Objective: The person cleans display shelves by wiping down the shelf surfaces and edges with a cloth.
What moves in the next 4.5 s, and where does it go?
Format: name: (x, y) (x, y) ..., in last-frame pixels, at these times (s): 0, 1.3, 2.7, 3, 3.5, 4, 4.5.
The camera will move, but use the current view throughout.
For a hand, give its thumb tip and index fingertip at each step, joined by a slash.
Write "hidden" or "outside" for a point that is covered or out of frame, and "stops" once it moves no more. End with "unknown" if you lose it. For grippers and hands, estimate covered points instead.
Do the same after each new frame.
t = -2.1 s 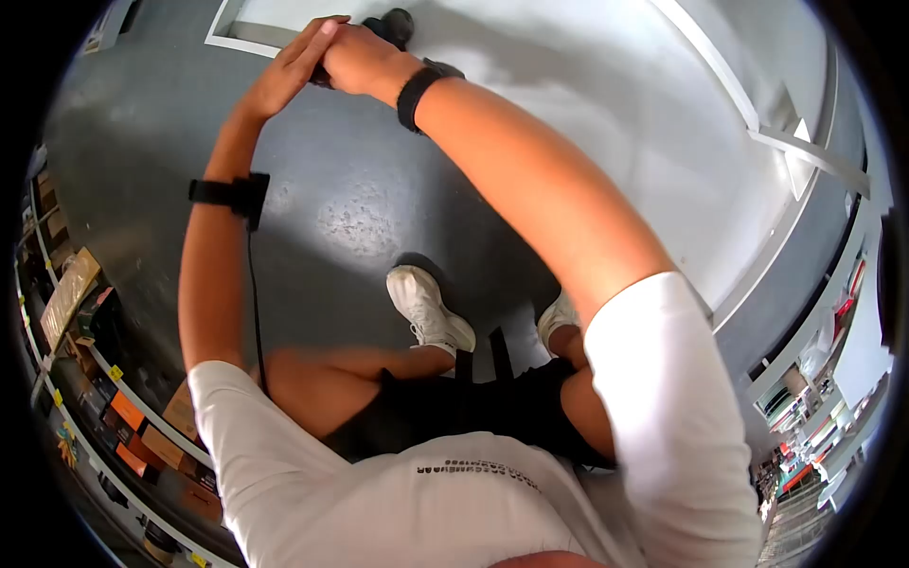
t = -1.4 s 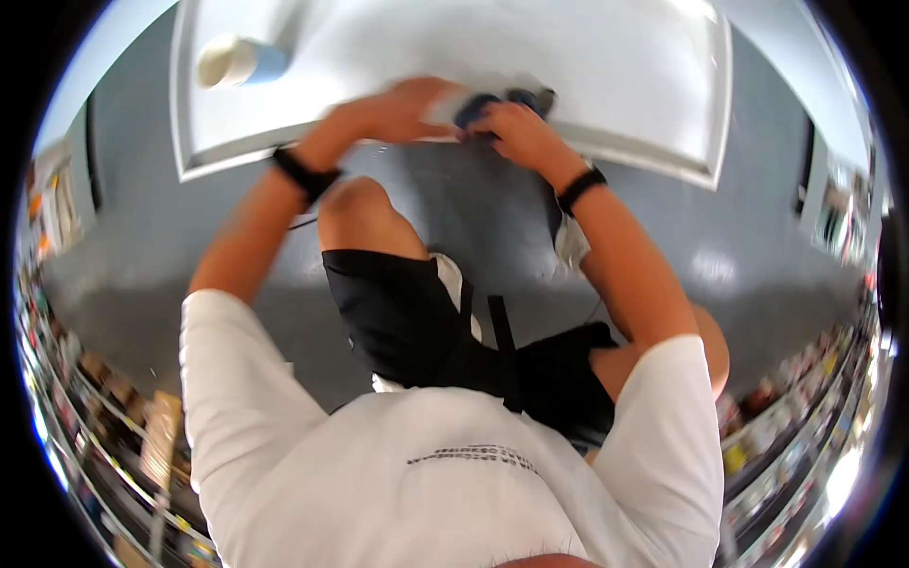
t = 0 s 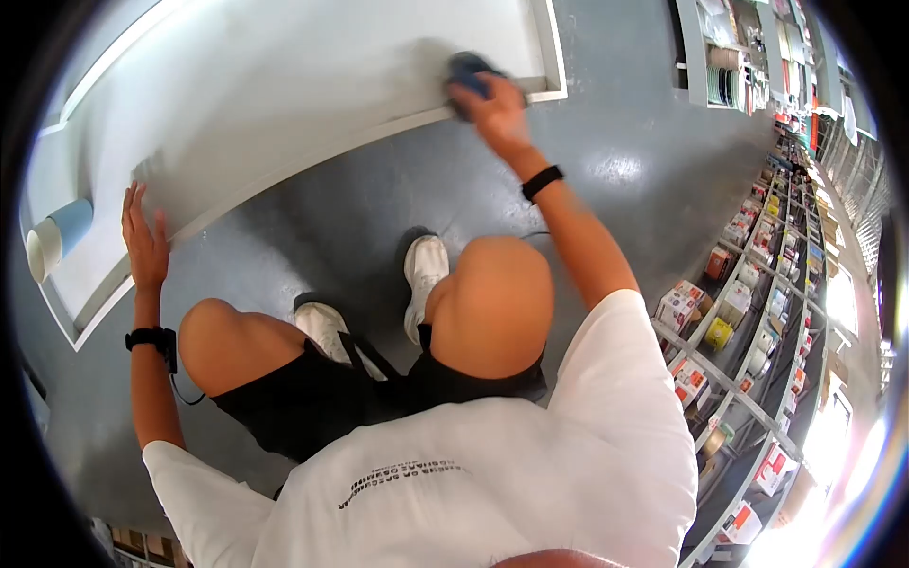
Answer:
gray and blue cleaning cloth: (474, 82) outside outside (176, 105) (279, 13) (389, 115) (680, 345)
right hand: (463, 105)/(456, 91) outside outside (168, 137)/(163, 125) (251, 18)/(251, 3) (360, 100)/(364, 89) (682, 348)/(702, 312)

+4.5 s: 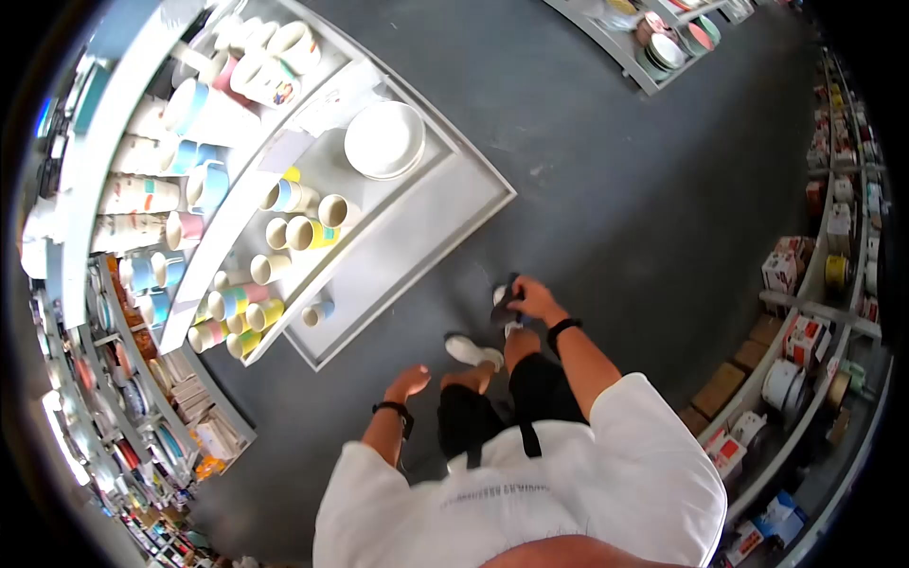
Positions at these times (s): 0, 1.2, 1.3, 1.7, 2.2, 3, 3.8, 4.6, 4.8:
gray and blue cleaning cloth: (506, 302) (671, 48) (652, 30) outside outside outside outside outside outside
left hand: (430, 370)/(425, 363) (687, 29)/(673, 23) outside/(639, 6) outside outside outside outside outside outside
right hand: (511, 304)/(518, 289) (684, 70)/(675, 63) (670, 46)/(666, 43) outside outside outside outside outside outside

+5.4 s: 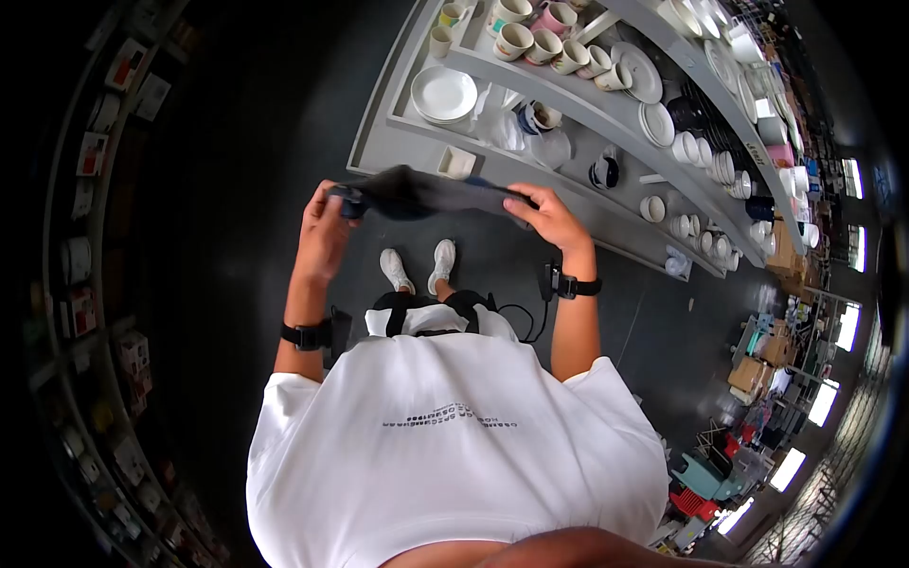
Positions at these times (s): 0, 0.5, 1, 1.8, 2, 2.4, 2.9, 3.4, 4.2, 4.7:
gray and blue cleaning cloth: (423, 195) (458, 234) (488, 189) (448, 143) (412, 157) (361, 177) (340, 188) (311, 178) (303, 222) (305, 222)
left hand: (342, 198)/(346, 198) (365, 225)/(417, 194) (488, 198)/(481, 176) (446, 154)/(416, 128) (410, 161)/(387, 141) (337, 179)/(353, 158) (316, 186)/(329, 165) (276, 180)/(285, 161) (276, 222)/(289, 208) (287, 226)/(297, 215)
right hand: (506, 205)/(497, 195) (510, 231)/(498, 213) (531, 191)/(534, 164) (512, 151)/(517, 130) (482, 212)/(459, 186) (435, 185)/(420, 181) (426, 207)/(414, 194) (414, 194)/(415, 194) (660, 320)/(623, 291) (786, 291)/(776, 320)

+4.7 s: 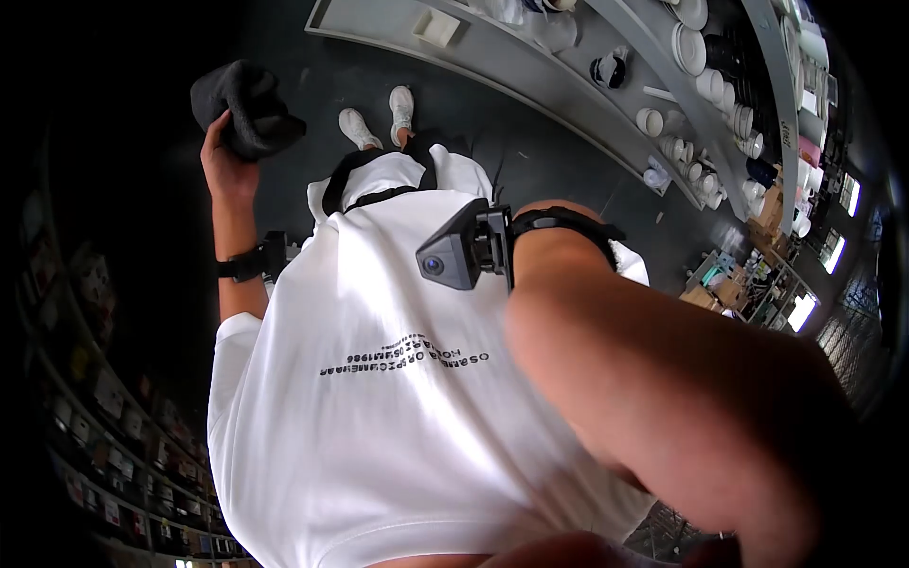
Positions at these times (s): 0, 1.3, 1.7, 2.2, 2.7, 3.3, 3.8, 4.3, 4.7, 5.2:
gray and blue cleaning cloth: (247, 109) (373, 51) (367, 39) (372, 44) (367, 38) (342, 32) (312, 27) (321, 33) (384, 44) (358, 30)
white square dish: (433, 27) (433, 27) (433, 29) (440, 31) (405, 8) outside outside stops
left hand: (223, 119)/(237, 101) (375, 37)/(374, 42) (371, 52)/(375, 37) (372, 59)/(378, 43) (365, 45)/(367, 37) (333, 32)/(335, 27) (308, 29)/(307, 14) (315, 29)/(311, 23) (329, 31)/(327, 27) (334, 18)/(328, 18)
right hand: (813, 433)/(794, 460) (455, 42)/(457, 45) (443, 38)/(442, 37) (445, 39)/(444, 37) (412, 13)/(413, 10) outside (313, 33)/(306, 19) (335, 35)/(325, 29) (387, 41)/(376, 38) (364, 39)/(355, 35)

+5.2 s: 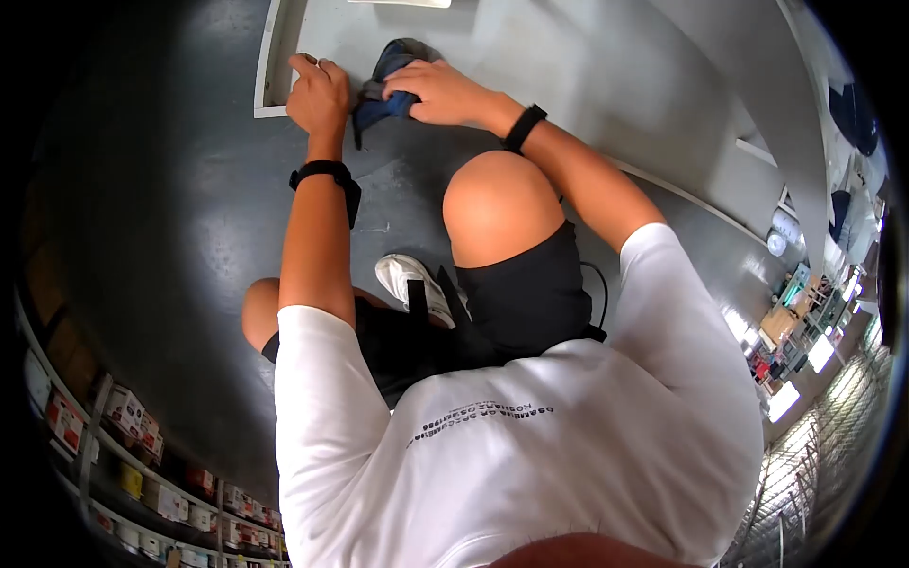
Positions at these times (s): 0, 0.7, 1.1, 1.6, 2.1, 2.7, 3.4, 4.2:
gray and blue cleaning cloth: (393, 82) (483, 63) (618, 98) (451, 31) (582, 80) (539, 106) (592, 137) (611, 135)
left hand: (322, 62)/(309, 64) (326, 68)/(320, 66) (328, 67)/(322, 66) (328, 67)/(323, 68) (332, 66)/(324, 67) (335, 65)/(327, 60) (327, 66)/(321, 61) (459, 74)/(454, 64)
right hand: (415, 106)/(388, 96) (497, 87)/(470, 72) (621, 107)/(610, 98) (479, 45)/(449, 33) (586, 61)/(587, 57) (513, 133)/(516, 110) (574, 161)/(575, 138) (592, 164)/(591, 147)

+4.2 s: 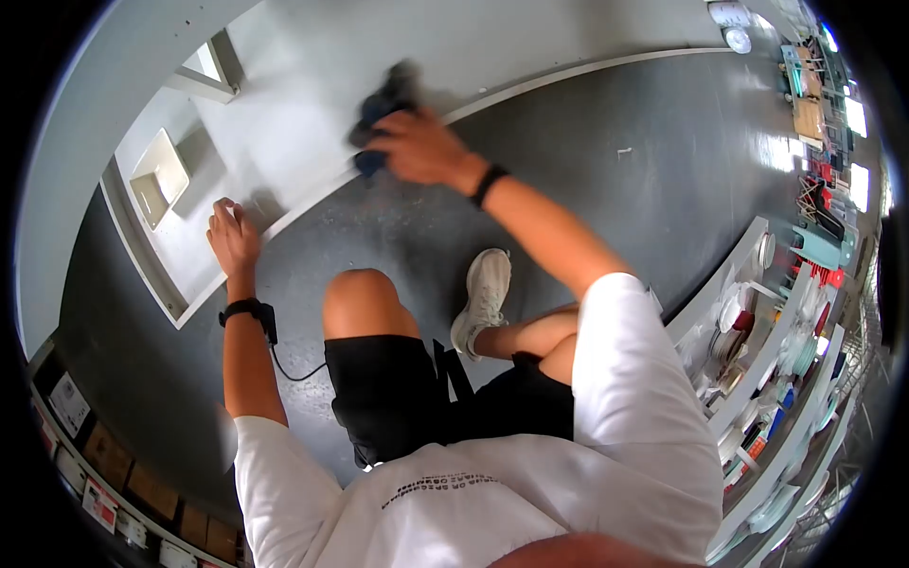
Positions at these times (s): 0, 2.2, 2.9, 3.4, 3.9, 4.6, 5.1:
gray and blue cleaning cloth: (384, 116) hidden (393, 126) (455, 99) (464, 55) (535, 54) (513, 55)
left hand: (237, 208)/(232, 203) (240, 212)/(237, 209) (241, 216)/(235, 209) (236, 216)/(227, 208) (285, 182)/(258, 181) (320, 157)/(314, 172) (318, 161)/(314, 175)
right hand: (393, 159)/(376, 147) (570, 39)/(574, 30) (374, 141)/(372, 121) (466, 114)/(451, 95) (474, 74)/(452, 72) (563, 41)/(557, 39) (516, 57)/(507, 48)

